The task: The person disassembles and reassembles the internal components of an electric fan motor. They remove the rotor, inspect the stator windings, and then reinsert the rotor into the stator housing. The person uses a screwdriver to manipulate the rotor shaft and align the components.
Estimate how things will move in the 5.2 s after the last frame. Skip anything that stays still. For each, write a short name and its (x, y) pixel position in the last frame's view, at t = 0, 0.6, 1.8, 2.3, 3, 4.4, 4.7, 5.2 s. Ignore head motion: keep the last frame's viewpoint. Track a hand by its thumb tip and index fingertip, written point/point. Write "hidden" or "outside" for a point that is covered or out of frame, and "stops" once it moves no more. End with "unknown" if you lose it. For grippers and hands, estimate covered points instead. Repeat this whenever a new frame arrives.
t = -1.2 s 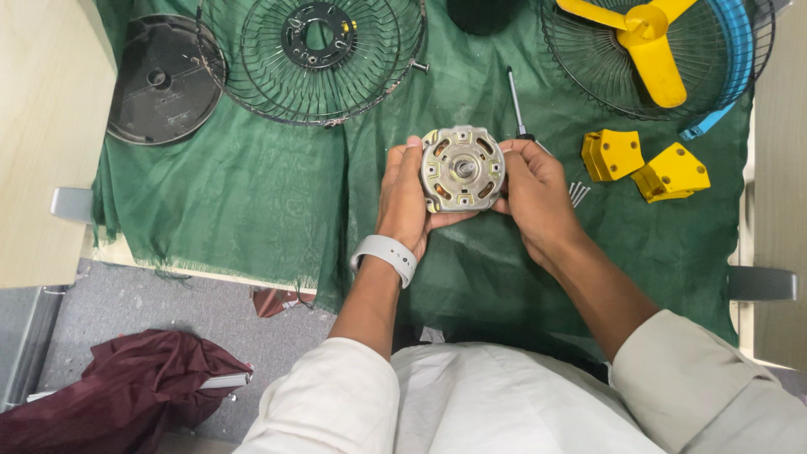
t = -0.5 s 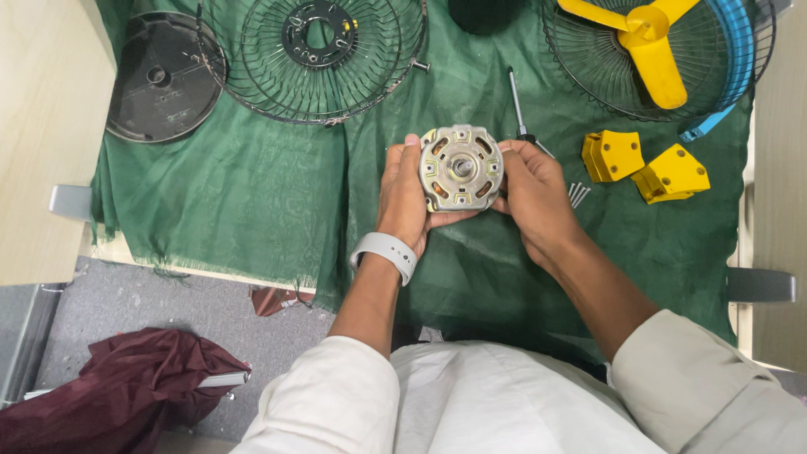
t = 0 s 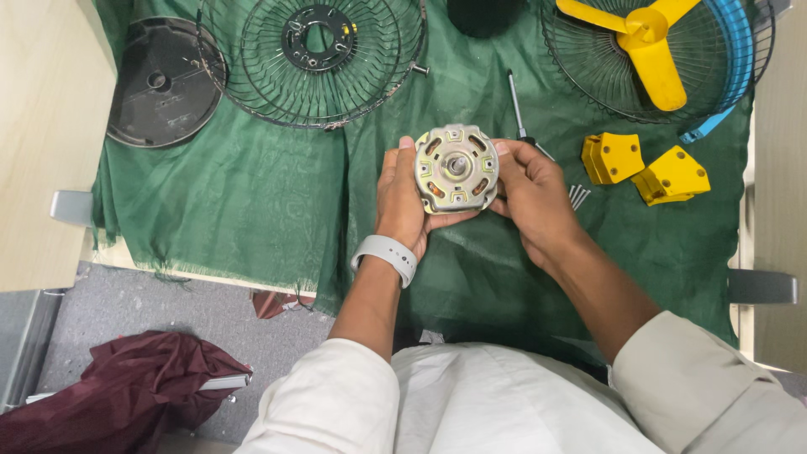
silver metal fan motor: (456, 168) (458, 172) (456, 170) (453, 170) (456, 153) stops
left hand: (405, 139)/(428, 148) (407, 140)/(429, 152) (404, 137)/(428, 153) (402, 140)/(427, 153) (402, 114)/(422, 139) (477, 162)/(422, 132) (471, 161)/(418, 132) (471, 163)/(415, 133)
right hand: (500, 149)/(483, 152) (500, 148)/(480, 165) (498, 147)/(476, 152) (498, 147)/(469, 154) (490, 139)/(467, 134) (490, 162)/(479, 146) (507, 158)/(494, 145) (571, 193)/(574, 178)

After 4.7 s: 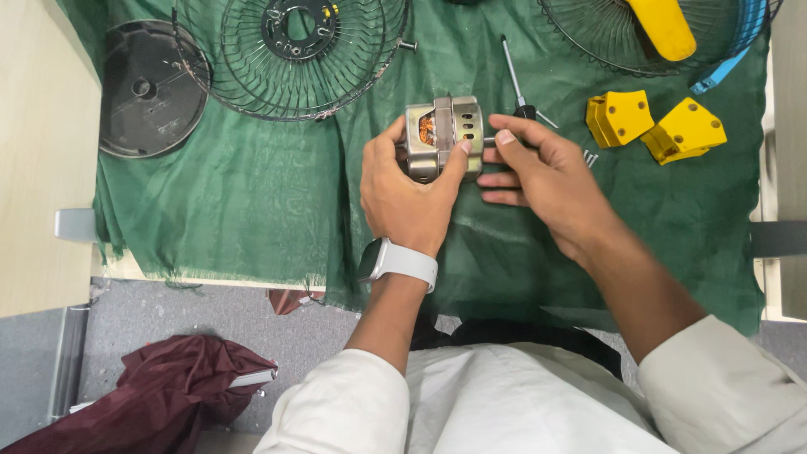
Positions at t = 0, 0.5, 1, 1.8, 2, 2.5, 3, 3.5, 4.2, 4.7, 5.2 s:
silver metal fan motor: (443, 137) (443, 138) (443, 139) (438, 138) (438, 140) (440, 138) (444, 136) (449, 133) (466, 131) (470, 130) (453, 133)
long silver screw: hidden hidden hidden hidden (573, 166) (483, 159) (476, 158) (475, 159) (482, 159) hidden hidden
left hand: (464, 146)/(405, 119) (464, 147)/(403, 120) (462, 147)/(394, 115) (454, 144)/(394, 112) (456, 145)/(393, 109) (458, 148)/(427, 105) (467, 159)/(428, 99) (471, 164)/(424, 94) (473, 166)/(423, 98) (452, 137)/(411, 99) (405, 108)/(399, 91)
right hand: (504, 139)/(490, 124) (578, 167)/(581, 150) (569, 174)/(576, 151) (573, 177)/(579, 160) (590, 155)/(597, 151) (507, 152)/(498, 155) (486, 157)/(481, 157) (484, 154)/(487, 156) (495, 155)/(491, 156) (499, 152)/(491, 150) (578, 154)/(582, 139)

